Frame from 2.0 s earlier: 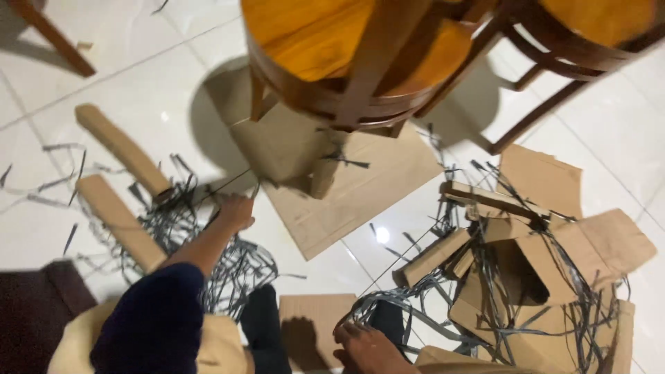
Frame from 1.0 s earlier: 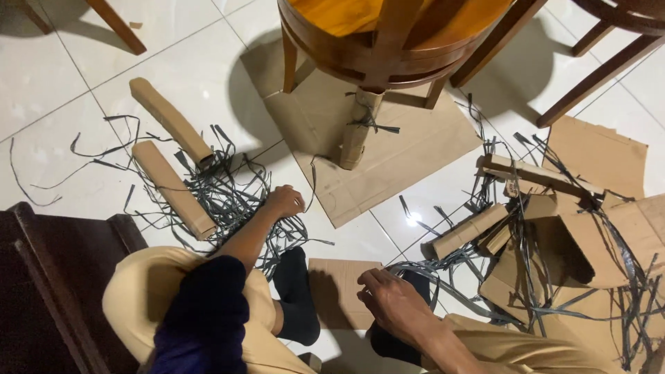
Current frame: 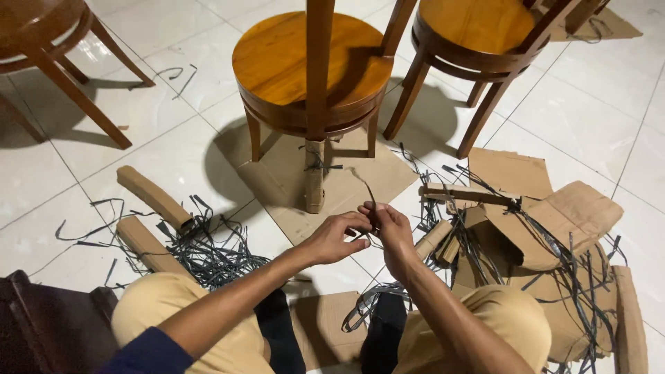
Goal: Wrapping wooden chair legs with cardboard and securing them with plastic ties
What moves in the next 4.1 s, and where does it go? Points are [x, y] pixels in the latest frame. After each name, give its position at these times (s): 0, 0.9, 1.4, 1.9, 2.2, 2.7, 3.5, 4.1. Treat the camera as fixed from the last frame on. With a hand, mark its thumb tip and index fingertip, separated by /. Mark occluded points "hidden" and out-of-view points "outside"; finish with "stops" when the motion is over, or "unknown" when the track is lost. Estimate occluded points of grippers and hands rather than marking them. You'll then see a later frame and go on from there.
black plastic tie: [372, 205] [362, 177] [331, 184] [333, 197] [333, 202] [321, 203] [321, 204] [315, 208]
left hand: [365, 244]/[371, 230] [316, 190]/[306, 172] [320, 182]/[313, 169] [317, 197]/[315, 187] [316, 200]/[317, 180] [306, 209]/[304, 212] [307, 215]/[312, 214] [308, 213]/[314, 214]
right hand: [380, 204]/[367, 205] [366, 178]/[365, 179] [331, 185]/[327, 178] [337, 188]/[335, 192] [335, 193]/[332, 197] [340, 198]/[337, 199] [336, 207]/[332, 202] [330, 210]/[327, 209]

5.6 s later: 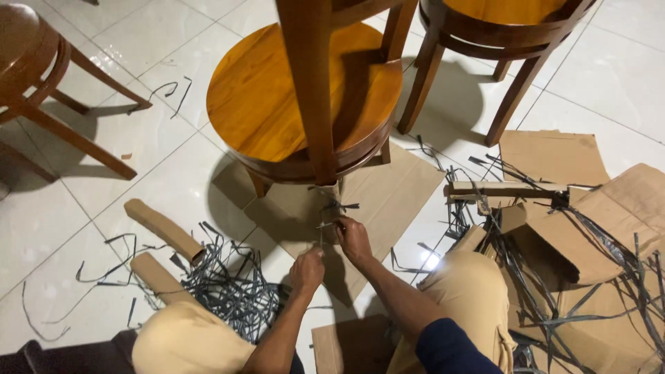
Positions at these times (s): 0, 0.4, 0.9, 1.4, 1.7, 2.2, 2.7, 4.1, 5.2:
left hand: [318, 254]/[323, 253] [314, 251]/[320, 250] [327, 251]/[332, 246] [330, 249]/[334, 248] [329, 238]/[333, 241] [324, 238]/[327, 224] [328, 233]/[328, 232] [324, 223]/[328, 227] [311, 231]/[309, 233]
right hand: [339, 229]/[334, 224] [338, 235]/[335, 230] [338, 236]/[335, 234] [335, 237]/[332, 235] [334, 238]/[331, 239] [337, 234]/[335, 236] [343, 233]/[339, 235] [335, 232]/[330, 225] [345, 213]/[343, 217]

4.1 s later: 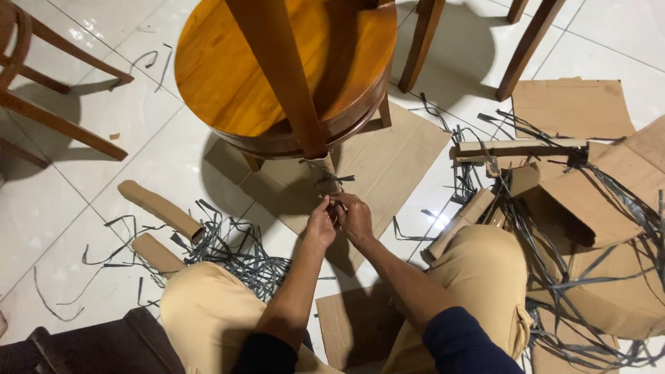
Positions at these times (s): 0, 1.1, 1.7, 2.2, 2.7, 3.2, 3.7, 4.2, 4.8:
left hand: [328, 196]/[332, 199] [315, 205]/[313, 206] [315, 206]/[315, 207] [321, 212]/[322, 212] [339, 207]/[335, 208] [337, 205]/[335, 206] [337, 193]/[337, 196] [337, 201]/[335, 200] [334, 199]/[335, 200]
right hand: [337, 207]/[331, 200] [349, 184]/[347, 188] [357, 197]/[349, 198] [358, 198]/[351, 196] [359, 193]/[356, 194] [344, 207]/[345, 206] [342, 212]/[341, 216] [346, 205]/[343, 207] [347, 202]/[348, 206]

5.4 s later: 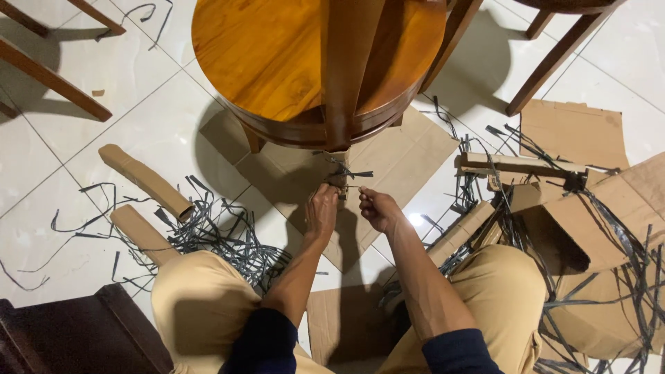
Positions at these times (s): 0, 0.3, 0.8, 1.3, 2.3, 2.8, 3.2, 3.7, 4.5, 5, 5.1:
right hand: [363, 188]/[360, 191] [364, 188]/[362, 189] [366, 189]/[362, 192] [369, 186]/[364, 190] [349, 189]/[348, 194] [352, 182]/[349, 190] [350, 181]/[348, 189] [345, 191]/[340, 194] [339, 185]/[337, 184] [344, 179]/[340, 185] [342, 178]/[339, 185]

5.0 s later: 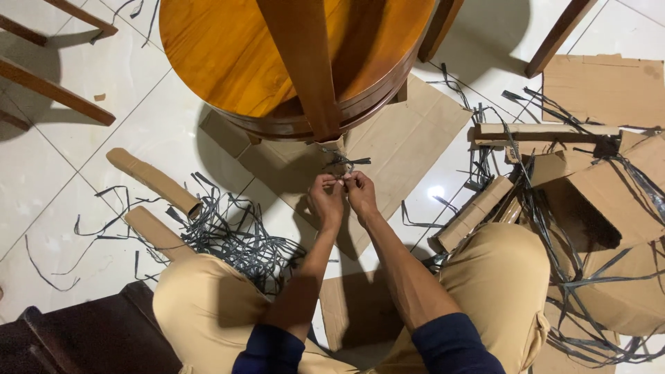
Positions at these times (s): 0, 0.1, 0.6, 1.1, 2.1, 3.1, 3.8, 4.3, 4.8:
black plastic tie: hidden hidden hidden [283, 251] [266, 248] [371, 232] [368, 217] [366, 227] [371, 233]
left hand: [339, 183]/[334, 180] [339, 184]/[337, 181] [333, 182]/[329, 181] [288, 246]/[286, 245] [269, 243]/[267, 243] [368, 236]/[375, 239] [342, 246]/[340, 243] [310, 203]/[305, 190] [328, 197]/[322, 201]
right hand: [346, 173]/[343, 180] [345, 173]/[341, 180] [360, 171]/[357, 174] [345, 224]/[350, 221] [338, 265]/[337, 256] [374, 223]/[366, 225] [415, 174]/[408, 174] [370, 176]/[364, 176] [355, 193]/[345, 184]

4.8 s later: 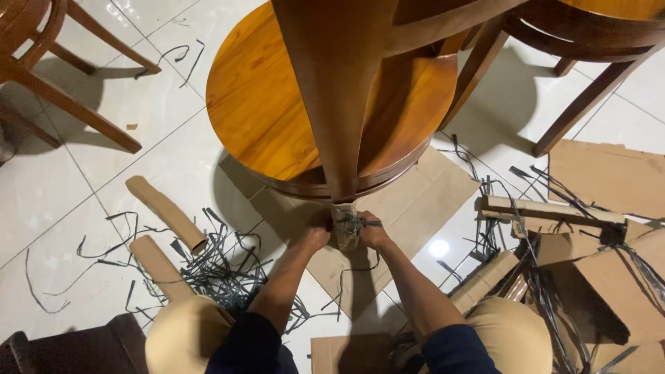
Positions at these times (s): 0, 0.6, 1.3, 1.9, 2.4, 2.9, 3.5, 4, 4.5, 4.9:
black plastic tie: [372, 264] [341, 235] [338, 233] [338, 240] [341, 240] [339, 239] [343, 233] [359, 223] [348, 217] [349, 229]
left hand: [333, 224]/[327, 227] [326, 228]/[324, 234] [329, 235]/[330, 236] [332, 259]/[333, 258] [334, 259]/[337, 261] [348, 264]/[349, 263] [330, 227]/[335, 228] [324, 203]/[323, 199] [326, 214]/[325, 216] [318, 234]/[325, 236]
right hand: [361, 223]/[352, 213] [362, 227]/[358, 222] [349, 237]/[349, 230] [349, 233]/[351, 232] [351, 238]/[353, 239] [350, 229]/[351, 230] [357, 232]/[356, 234] [367, 220]/[365, 221] [349, 212]/[344, 215] [360, 223]/[352, 228]

